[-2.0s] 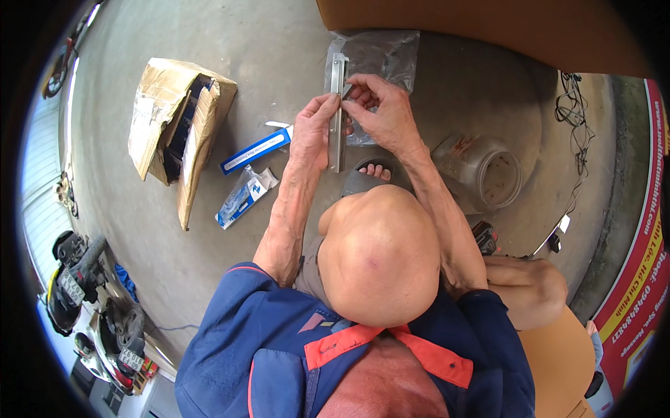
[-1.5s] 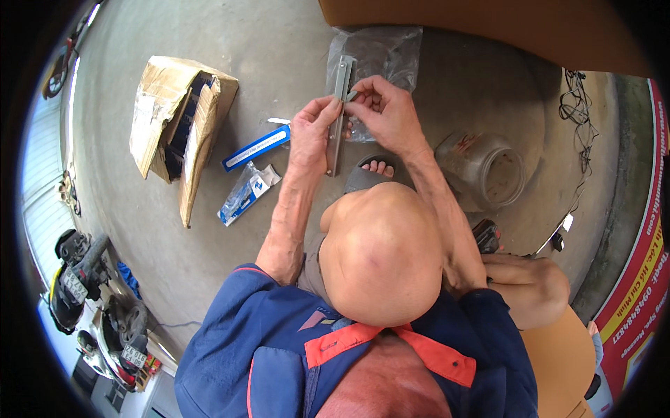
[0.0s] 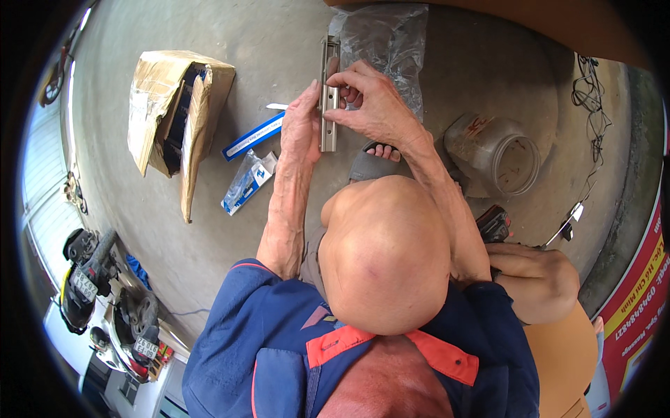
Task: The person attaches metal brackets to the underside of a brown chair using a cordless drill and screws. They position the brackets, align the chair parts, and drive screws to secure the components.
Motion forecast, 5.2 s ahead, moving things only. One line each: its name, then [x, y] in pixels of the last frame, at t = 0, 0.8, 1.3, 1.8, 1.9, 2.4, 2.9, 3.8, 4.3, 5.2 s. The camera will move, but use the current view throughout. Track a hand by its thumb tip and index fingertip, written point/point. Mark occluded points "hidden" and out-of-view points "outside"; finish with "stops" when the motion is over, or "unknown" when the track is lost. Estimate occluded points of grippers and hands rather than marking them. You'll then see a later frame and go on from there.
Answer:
folding metal bracket: [330, 96] [322, 88] [312, 89] [293, 98] [301, 98] [335, 62] [337, 32] hidden hidden hidden
left hand: [313, 83]/[333, 82] [305, 77]/[321, 77] [288, 73]/[305, 70] [235, 51]/[259, 57] [251, 47]/[269, 56] [290, 53]/[297, 44] [267, 53]/[273, 54] unknown
right hand: [333, 114]/[332, 86] [342, 126]/[356, 105] [339, 127]/[355, 113] [343, 124]/[356, 124] [349, 124]/[363, 127] [404, 83]/[395, 90] [383, 73]/[382, 63] outside unknown

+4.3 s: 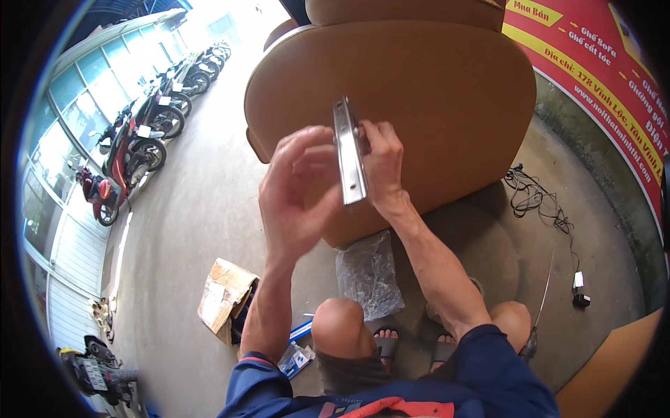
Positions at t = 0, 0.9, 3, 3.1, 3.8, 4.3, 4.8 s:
folding metal bracket: [349, 152] [368, 71] [325, 47] [326, 54] [275, 59] hidden hidden
small screw: hidden hidden hidden hidden [559, 223] [550, 246] hidden
left hand: [343, 176]/[324, 142] [339, 64]/[309, 29] [316, 56]/[292, 38] [310, 57]/[292, 35] [296, 64]/[274, 44] unknown
right hand: [351, 143]/[359, 132] [338, 89]/[349, 71] [461, 295]/[460, 293] [461, 294]/[459, 291] [561, 222]/[560, 229] [549, 239]/[550, 245] [552, 245]/[557, 253]

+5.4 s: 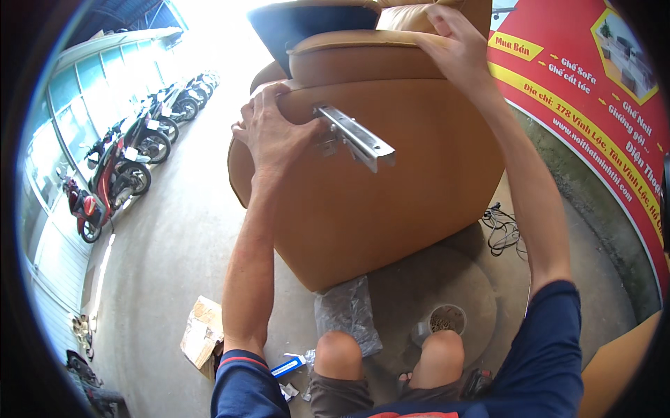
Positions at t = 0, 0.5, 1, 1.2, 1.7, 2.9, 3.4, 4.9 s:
folding metal bracket: [352, 136] [389, 129] [365, 125] [383, 122] [381, 122] [368, 108] [382, 113] hidden
brown padded tray with cup holder: [304, 25] [315, 20] [166, 90] [116, 143] [178, 167] [300, 154] [380, 138] [439, 112]
left hand: [321, 125]/[286, 94] [331, 121]/[298, 89] [324, 120]/[289, 90] [338, 115]/[301, 86] [335, 115]/[300, 87] [336, 98]/[322, 70] [336, 100]/[318, 71] [317, 105]/[313, 100]
right hand: [427, 39]/[431, 25] outside outside outside [452, 46]/[429, 20] [373, 118]/[335, 64] [534, 136]/[537, 114] [496, 108]/[478, 104]

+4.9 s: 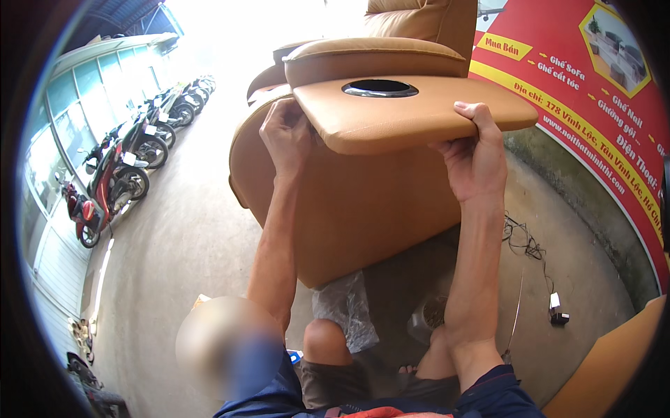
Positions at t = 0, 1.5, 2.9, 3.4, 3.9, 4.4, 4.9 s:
folding metal bracket: hidden hidden hidden [350, 144] [369, 131] [366, 134] [375, 119]
brown padded tray with cup holder: [408, 110] [405, 124] [401, 136] [402, 126] [400, 117] [397, 120] [399, 108]
left hand: [307, 109]/[303, 104] [314, 121]/[314, 118] [314, 121]/[304, 111] [313, 116]/[303, 112] [317, 115]/[316, 114] [316, 113]/[314, 109] [318, 110]/[316, 108]
right hand: [466, 104]/[450, 102] [475, 123]/[469, 117] [472, 132]/[470, 128] [480, 116]/[479, 116] [482, 109]/[484, 112] [481, 113]/[482, 116] [478, 105]/[432, 108]

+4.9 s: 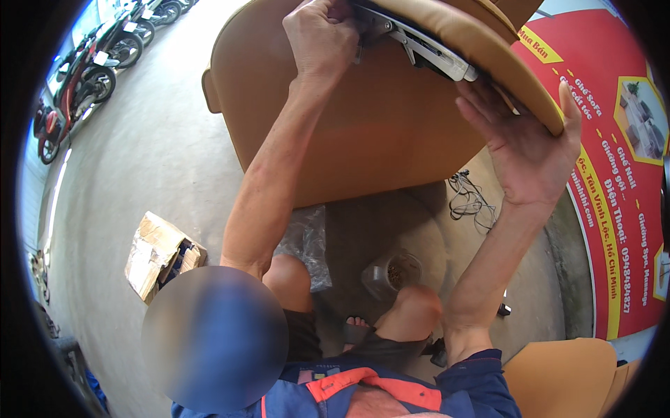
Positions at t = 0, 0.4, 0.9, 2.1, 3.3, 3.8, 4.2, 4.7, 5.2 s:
folding metal bracket: [419, 46] [404, 44] [396, 41] [379, 41] [370, 46] [363, 56] [364, 53] hidden hidden
brown padded tray with cup holder: [471, 47] [503, 54] [496, 58] [496, 88] [493, 71] [471, 68] [467, 67] [473, 77] [493, 87]
left hand: [353, 11]/[350, 8] [348, 12]/[348, 6] [346, 13]/[345, 5] [345, 15]/[344, 9] [352, 51]/[339, 25] [352, 55]/[337, 17] [353, 49]/[337, 13] [350, 51]/[340, 15] [341, 47]/[329, 43]
right hand: [560, 95]/[510, 67] [563, 99]/[503, 46] [554, 103]/[504, 49] [526, 123]/[508, 59] [564, 127]/[553, 103] [542, 112]/[521, 87] [540, 107]/[520, 83] [530, 113]/[515, 98] [525, 116]/[503, 96]

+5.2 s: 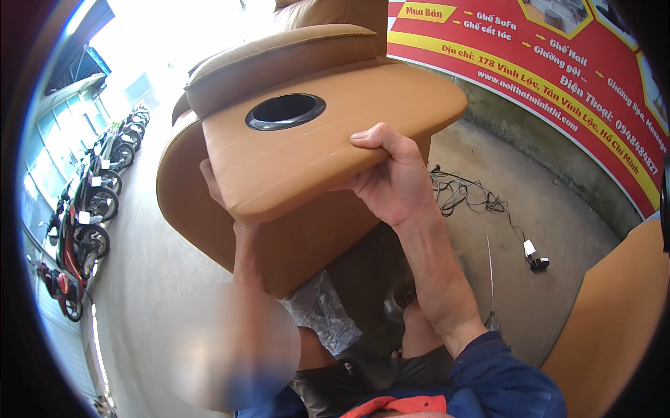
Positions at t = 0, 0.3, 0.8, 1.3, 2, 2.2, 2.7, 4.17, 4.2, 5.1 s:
folding metal bracket: hidden hidden hidden hidden [242, 161] [239, 164] [237, 163] [267, 136] [257, 140] [210, 140]
brown padded tray with cup holder: [319, 131] [326, 131] [333, 134] [306, 140] [305, 142] [303, 139] [304, 137] [314, 122] [315, 130] hidden
left hand: [237, 158]/[229, 159] [233, 169]/[211, 164] [241, 190]/[223, 187] [235, 158]/[227, 149] [247, 156]/[222, 139] [247, 153]/[220, 137] [247, 153]/[222, 137] [248, 153]/[230, 140] [247, 155]/[229, 139] [241, 150]/[225, 142]
right hand: [362, 129]/[338, 127] [362, 131]/[336, 126] [362, 124]/[332, 123] [375, 118]/[354, 124] [380, 116]/[358, 117] [379, 112]/[357, 116] [380, 110]/[358, 113] [398, 97]/[374, 106] [393, 98]/[366, 108] unknown

